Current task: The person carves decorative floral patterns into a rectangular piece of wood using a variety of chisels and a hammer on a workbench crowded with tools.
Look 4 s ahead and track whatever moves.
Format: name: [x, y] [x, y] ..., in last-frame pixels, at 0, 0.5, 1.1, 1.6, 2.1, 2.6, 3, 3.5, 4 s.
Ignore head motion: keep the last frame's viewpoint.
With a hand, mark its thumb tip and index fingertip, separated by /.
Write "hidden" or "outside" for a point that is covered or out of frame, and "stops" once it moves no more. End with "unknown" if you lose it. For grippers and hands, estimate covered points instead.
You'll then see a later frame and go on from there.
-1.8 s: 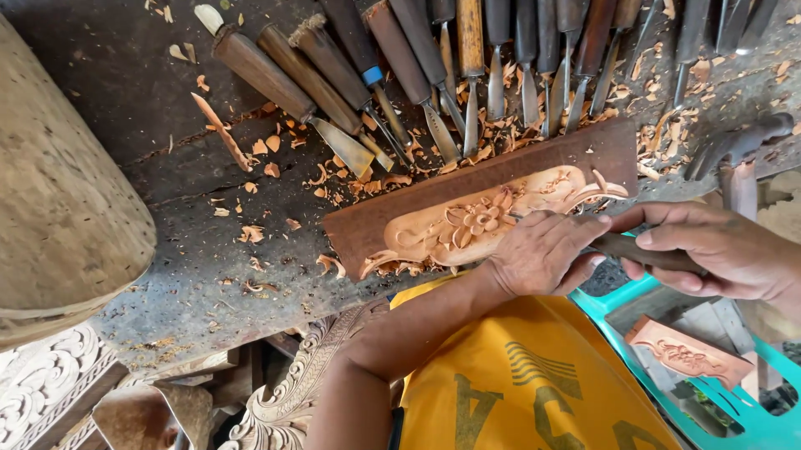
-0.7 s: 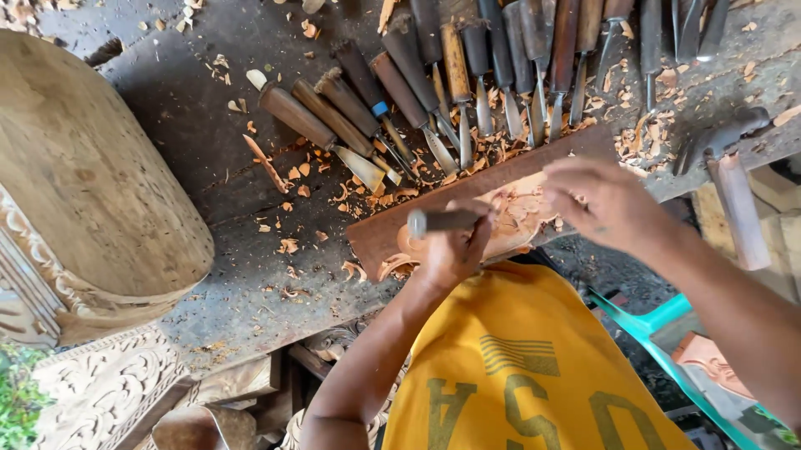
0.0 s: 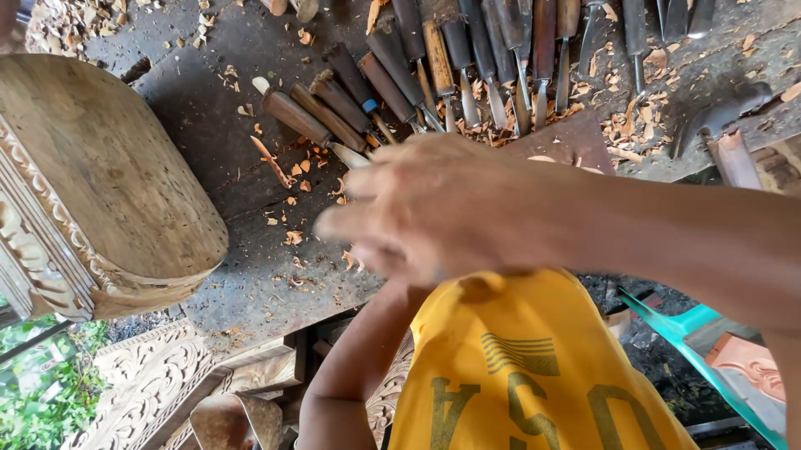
brown-handled chisel: [525, 240] [585, 256] [580, 244] [574, 247] [577, 223] [570, 248] [570, 245] [574, 263] [569, 271]
left hand: [424, 200]/[431, 190] [552, 253]/[573, 239] [566, 252]/[576, 222] [555, 247]/[556, 214] [557, 243]/[553, 200] [554, 249]/[551, 215] [558, 251]/[560, 211] [552, 266]/[560, 230] [555, 279]/[572, 241]
right hand: [376, 259]/[388, 232] [661, 229]/[630, 219] [595, 271]/[585, 236] [601, 266]/[585, 242] [616, 217]/[595, 221] [605, 262]/[586, 249] [597, 279]/[583, 249] [601, 288]/[590, 263] [610, 282]/[587, 273]

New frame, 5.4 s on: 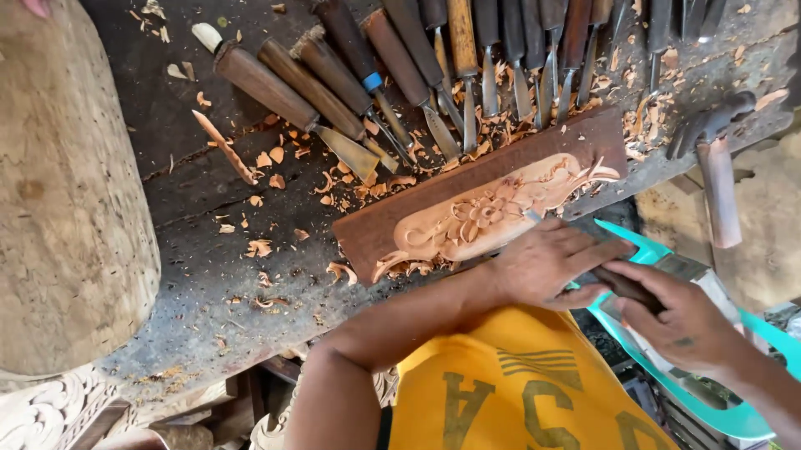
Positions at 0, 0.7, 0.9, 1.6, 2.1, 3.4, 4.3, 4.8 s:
brown-handled chisel: [603, 273] [598, 276] [595, 279] [595, 278] [595, 271] [612, 250] [595, 257] [605, 240]
left hand: [604, 290]/[627, 246] [599, 287]/[619, 252] [593, 291]/[615, 255] [593, 294]/[605, 262] [596, 281]/[599, 254] [604, 252]/[604, 225] [609, 278]/[603, 244] [614, 259]/[608, 229]
right hand: [612, 305]/[605, 268] [606, 300]/[599, 272] [606, 307]/[600, 273] [622, 306]/[617, 281] [686, 292]/[667, 283] [704, 238]/[693, 243] [617, 281]/[607, 259] [687, 242]/[691, 250]

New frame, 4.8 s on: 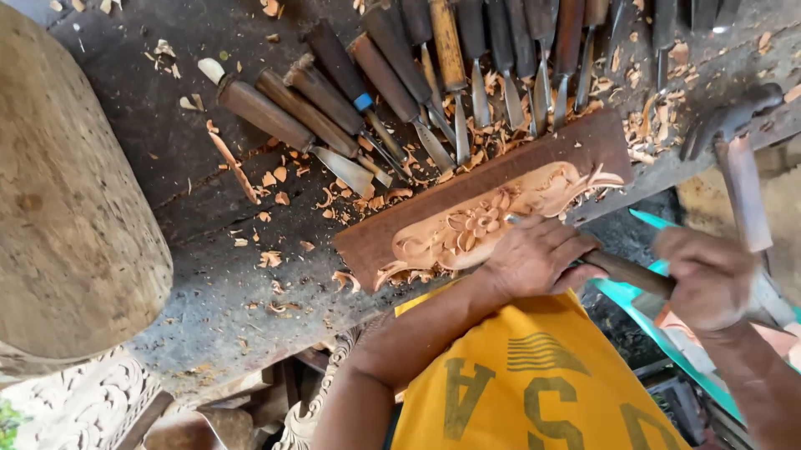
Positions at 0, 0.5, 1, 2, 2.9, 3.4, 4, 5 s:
brown-handled chisel: [595, 257] [595, 271] [585, 265] [583, 279] [578, 250] [575, 245] [580, 284] [609, 285]
left hand: [601, 277]/[595, 247] [598, 284]/[594, 254] [596, 285]/[588, 252] [592, 299]/[587, 263] [586, 266]/[572, 236] [589, 260]/[571, 231] [566, 301]/[569, 263] [613, 326]/[603, 278]
right hand: [680, 261]/[685, 270] [614, 292]/[606, 269] [663, 282]/[662, 280] [606, 304]/[598, 281] [598, 269]/[587, 252] [601, 262]/[588, 247] [621, 235]/[603, 232] [640, 290]/[624, 273]

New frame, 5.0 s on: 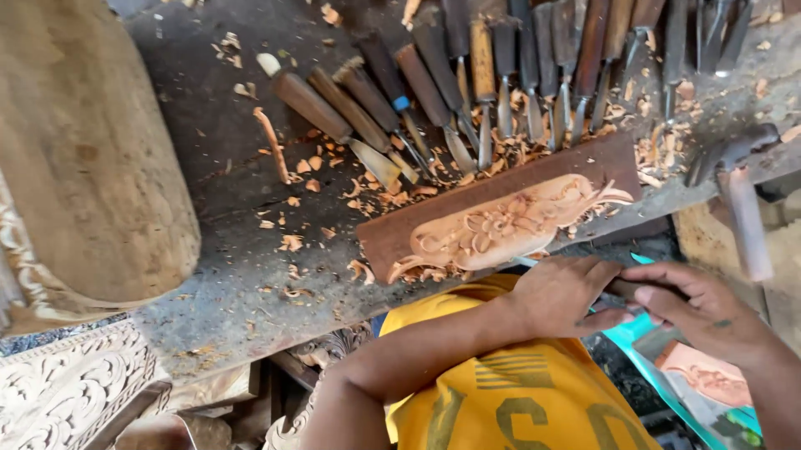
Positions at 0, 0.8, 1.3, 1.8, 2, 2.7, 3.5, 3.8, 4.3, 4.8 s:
brown-handled chisel: [616, 286] [625, 254] [621, 261] [615, 263] [616, 265] [617, 257] [613, 282] [619, 260] [613, 270] [608, 280]
left hand: [621, 318]/[613, 275] [650, 276]/[617, 250] [651, 287]/[624, 252] [641, 288]/[622, 251] [638, 288]/[616, 255] [637, 284]/[621, 255] [635, 302]/[615, 275] [639, 283]/[624, 253] [625, 286]/[612, 256] [603, 296]/[597, 268]
right hand: [644, 296]/[628, 280] [656, 259]/[638, 247] [690, 251]/[668, 238] [718, 234]/[709, 234] [727, 234]/[721, 235] [636, 267]/[611, 233] [626, 299]/[615, 265] [640, 279]/[618, 239] [635, 289]/[613, 247] [638, 274]/[606, 248]

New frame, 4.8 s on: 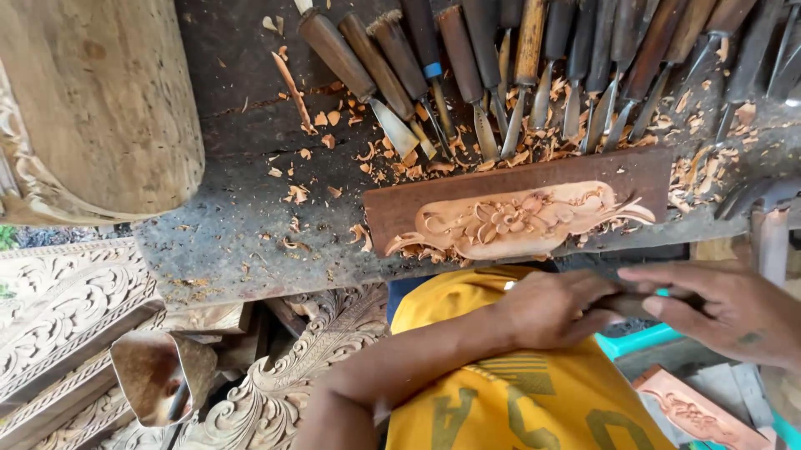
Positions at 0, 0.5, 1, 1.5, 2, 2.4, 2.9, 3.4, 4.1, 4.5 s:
brown-handled chisel: [616, 301] [430, 138] [454, 84] stops
dark gray-handled chisel: [489, 75] [489, 75] [489, 75] [533, 76] [471, 226] [485, 246] [489, 243] [494, 240] hidden hidden
claw hammer: [770, 233] [770, 233] [770, 233] [770, 233] [770, 233] [770, 233] [770, 233] [759, 224] [610, 276] [638, 305]
left hand: [605, 317]/[607, 286] [444, 164]/[438, 163] [419, 189]/[408, 164] [429, 210]/[433, 197] [488, 209]/[481, 204] [509, 237]/[495, 226] [509, 240]/[504, 233] [512, 241]/[502, 231] [535, 244]/[534, 242] [536, 248]/[535, 245]
right hand: [650, 302]/[622, 267] [582, 256]/[578, 225] [519, 120]/[523, 112] [523, 111]/[528, 114] [543, 244]/[528, 220] [611, 198]/[609, 178] [619, 221]/[613, 197] [733, 253]/[739, 241] [606, 277]/[582, 252] [629, 296]/[622, 273]

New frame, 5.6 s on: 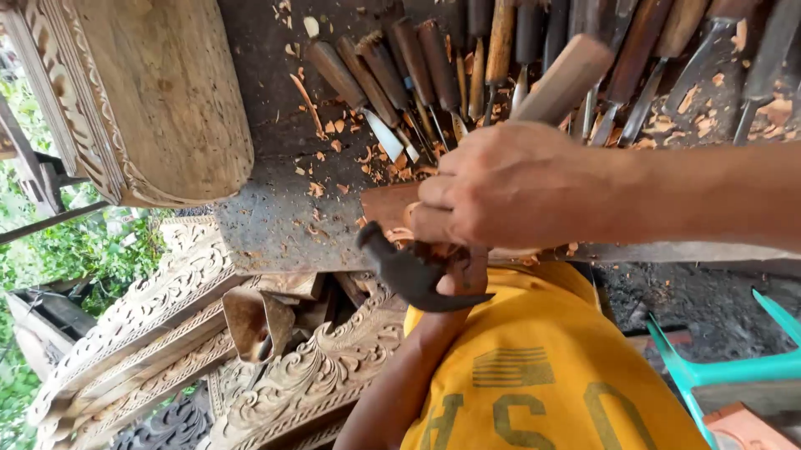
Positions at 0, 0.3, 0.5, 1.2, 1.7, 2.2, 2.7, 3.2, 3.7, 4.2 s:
dark gray-handled chisel: hidden hidden hidden [400, 239] [435, 225] [562, 319] [611, 314] [590, 321] [590, 325] [612, 314]
claw hammer: [448, 228] [426, 264] [468, 263] [473, 277] [531, 215] [625, 236] [739, 262] [739, 262] [739, 262] hidden
left hand: [479, 230]/[464, 221] [478, 239]/[463, 228] [477, 242]/[462, 232] [442, 263]/[432, 250] [477, 247]/[471, 234] [558, 345]/[575, 306] [603, 341]/[612, 301] [593, 349]/[588, 308] [589, 351]/[592, 309] [610, 330]/[609, 288]
right hand: [450, 219]/[430, 217] [438, 263]/[427, 244] [475, 239]/[457, 241] [477, 254]/[455, 251] [562, 202]/[539, 190] outside [667, 355]/[665, 314] [625, 350]/[619, 314] [615, 355]/[614, 329] [656, 329]/[633, 310]

